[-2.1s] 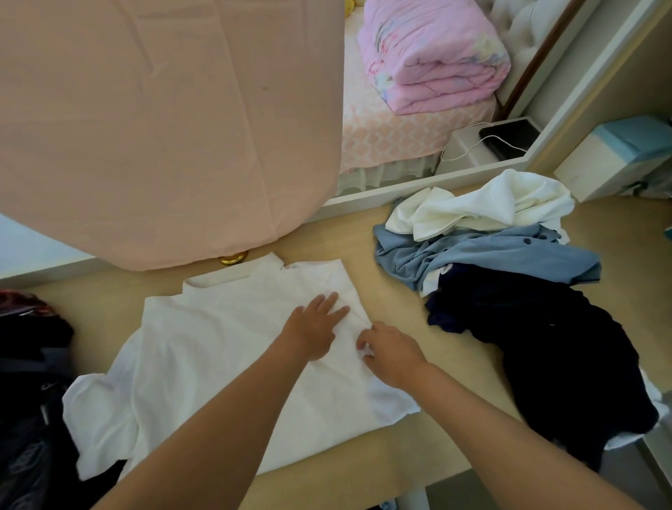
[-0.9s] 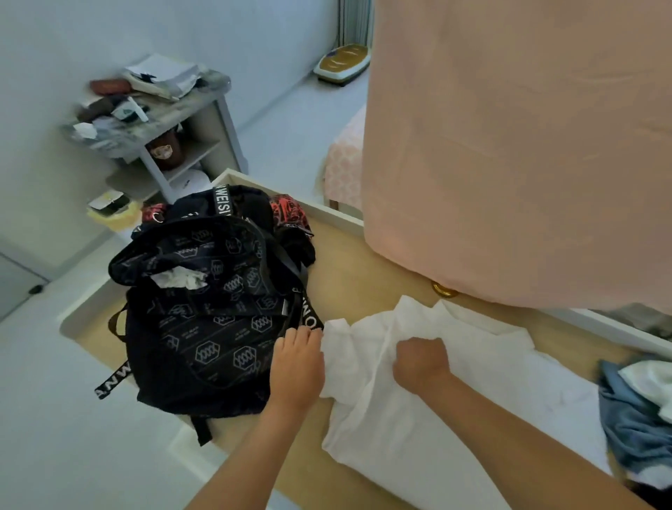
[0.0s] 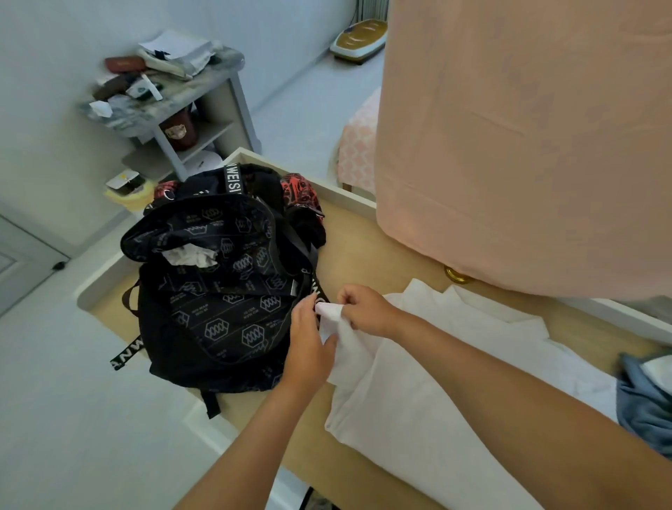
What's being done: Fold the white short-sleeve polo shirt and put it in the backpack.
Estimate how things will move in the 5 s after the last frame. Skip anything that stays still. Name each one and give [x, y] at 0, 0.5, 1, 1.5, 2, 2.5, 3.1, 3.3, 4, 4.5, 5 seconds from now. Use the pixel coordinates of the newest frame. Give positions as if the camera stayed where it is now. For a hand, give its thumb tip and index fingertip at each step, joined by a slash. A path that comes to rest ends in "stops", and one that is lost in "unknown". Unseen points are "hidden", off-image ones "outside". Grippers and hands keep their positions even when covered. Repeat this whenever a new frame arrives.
white polo shirt: [441, 405] [438, 405] [431, 403] [461, 403] [439, 401] [472, 393] [471, 429] [491, 432] [452, 392] [440, 396] [438, 421]
left hand: [335, 335]/[317, 296] [335, 329]/[326, 282] [314, 346]/[319, 335] [365, 363]/[369, 355] [336, 382]/[330, 389] [344, 406]/[340, 396] [398, 411]/[402, 399] [478, 475]/[466, 452] [408, 453]/[416, 434] [375, 381]/[382, 347] [347, 424]/[342, 427]
right hand: [349, 313]/[344, 310] [345, 302]/[338, 298] [362, 278]/[341, 283] [415, 337]/[402, 340] [381, 296]/[383, 297] [391, 344]/[370, 332] [442, 334]/[432, 326] [497, 392]/[487, 379] [453, 441]/[457, 391] [483, 450]/[484, 422] outside

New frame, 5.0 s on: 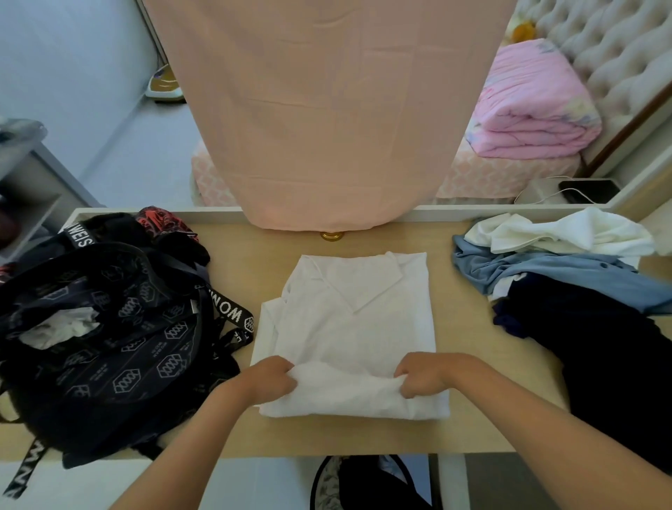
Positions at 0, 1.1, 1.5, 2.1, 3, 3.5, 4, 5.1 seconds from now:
white polo shirt: [352, 336] [349, 341] [356, 344] [352, 350] [353, 380] [351, 383] [354, 374] [346, 342]
left hand: [288, 382]/[285, 387] [314, 360]/[306, 368] [308, 274]/[321, 250] [312, 286]/[315, 282] [334, 414]/[326, 374] [275, 343]/[282, 344] [345, 379]/[339, 346] [359, 429]/[360, 388]
right hand: [408, 393]/[407, 399] [400, 371]/[387, 361] [391, 273]/[383, 254] [390, 283]/[387, 280] [387, 378]/[377, 344] [407, 309]/[415, 316] [372, 355]/[363, 322] [378, 419]/[361, 372]

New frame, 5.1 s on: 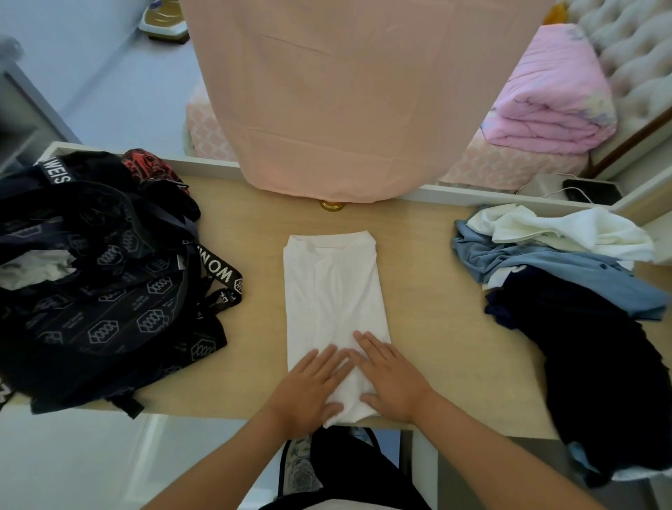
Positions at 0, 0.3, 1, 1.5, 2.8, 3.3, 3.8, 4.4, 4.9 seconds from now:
white polo shirt: [336, 315] [332, 329] [349, 316] [356, 312] [361, 300] [354, 321] [343, 318] [327, 319] [313, 333]
left hand: [341, 401]/[346, 362] [318, 434]/[326, 373] [308, 316]/[305, 300] [356, 348]/[351, 329] [338, 334]/[343, 307] [330, 299]/[318, 296] [337, 308]/[314, 292] [328, 316]/[324, 299] [295, 309]/[268, 305]
right hand: [360, 393]/[348, 346] [380, 421]/[349, 367] [389, 325]/[393, 341] [368, 334]/[371, 302] [387, 333]/[385, 316] [385, 287]/[395, 273] [365, 289]/[374, 289] [332, 307]/[329, 291] [326, 319]/[330, 293]

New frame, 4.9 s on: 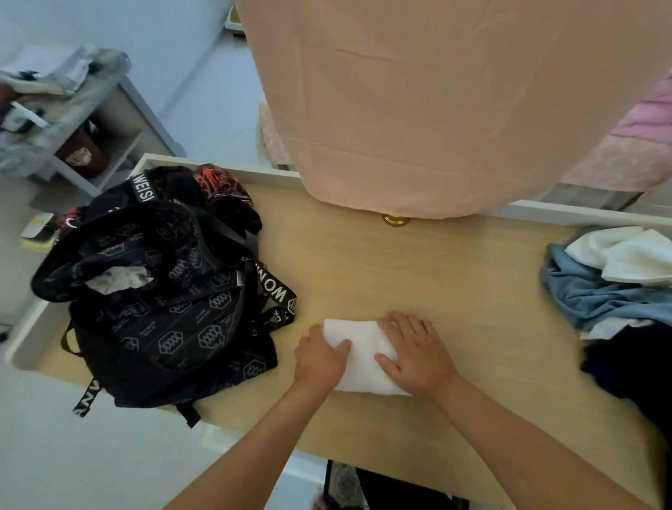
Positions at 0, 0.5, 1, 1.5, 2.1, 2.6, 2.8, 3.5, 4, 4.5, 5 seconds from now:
white polo shirt: [364, 358] [365, 366] [240, 319] [215, 318] [240, 317] [240, 317] [231, 315] [204, 274] [184, 259] [157, 253] [167, 251]
black patterned backpack: [163, 289] [163, 289] [163, 289] [185, 290] [200, 293] [210, 287] [220, 290] [220, 299] [221, 297] [226, 294] [231, 291]
left hand: [345, 338]/[319, 328] [326, 327]/[331, 320] [154, 294]/[169, 273] [64, 293]/[83, 257] [44, 253]/[48, 263] [133, 221]/[136, 232] [143, 220]/[128, 235] [122, 205]/[110, 224] [122, 206]/[138, 204] stops
right hand: [377, 354]/[385, 323] [340, 353]/[338, 297] [191, 304]/[181, 280] [179, 294]/[165, 280] [192, 247]/[177, 230] [176, 257]/[166, 225] [190, 351]/[179, 300] [174, 342]/[180, 290] [162, 299]/[178, 250] [135, 293]/[146, 246] [139, 302]/[160, 264]

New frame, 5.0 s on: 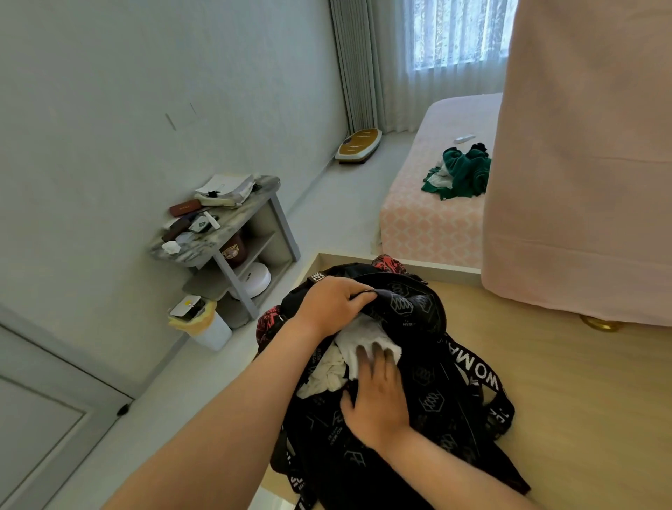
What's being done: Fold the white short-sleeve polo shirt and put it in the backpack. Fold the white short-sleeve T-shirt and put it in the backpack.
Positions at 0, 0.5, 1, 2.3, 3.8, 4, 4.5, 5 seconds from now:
black patterned backpack: [373, 389] [376, 397] [368, 356] stops
left hand: [372, 292]/[381, 291] [392, 311]/[400, 304] outside outside outside outside [635, 327]/[649, 317] [659, 444]/[652, 453]
right hand: [345, 392]/[361, 352] [389, 371]/[388, 360] outside outside outside outside outside outside/[664, 351]

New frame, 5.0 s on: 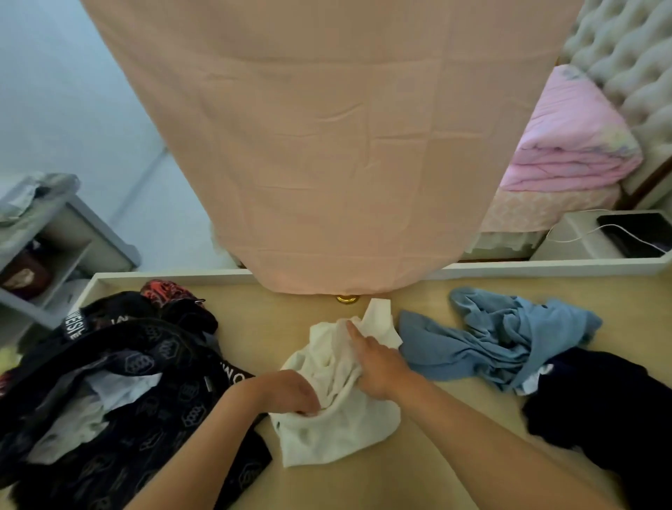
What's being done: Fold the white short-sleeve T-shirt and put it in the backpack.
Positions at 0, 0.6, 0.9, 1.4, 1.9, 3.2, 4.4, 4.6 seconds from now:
white T-shirt with black logo: [338, 394] [277, 429] [241, 439] outside outside [310, 313] [295, 486] [331, 409]
left hand: [318, 404]/[319, 409] [310, 389]/[317, 377] [275, 322]/[284, 318] [297, 389]/[304, 379] [344, 333]/[333, 348] [208, 147]/[211, 149] [231, 284]/[234, 297] [276, 276]/[270, 264]
right hand: [353, 373]/[347, 323] [361, 418]/[340, 412] [392, 385]/[399, 388] [319, 433]/[334, 364] [418, 320]/[419, 336] [473, 100]/[482, 145] [415, 283]/[425, 311] [404, 281]/[389, 276]

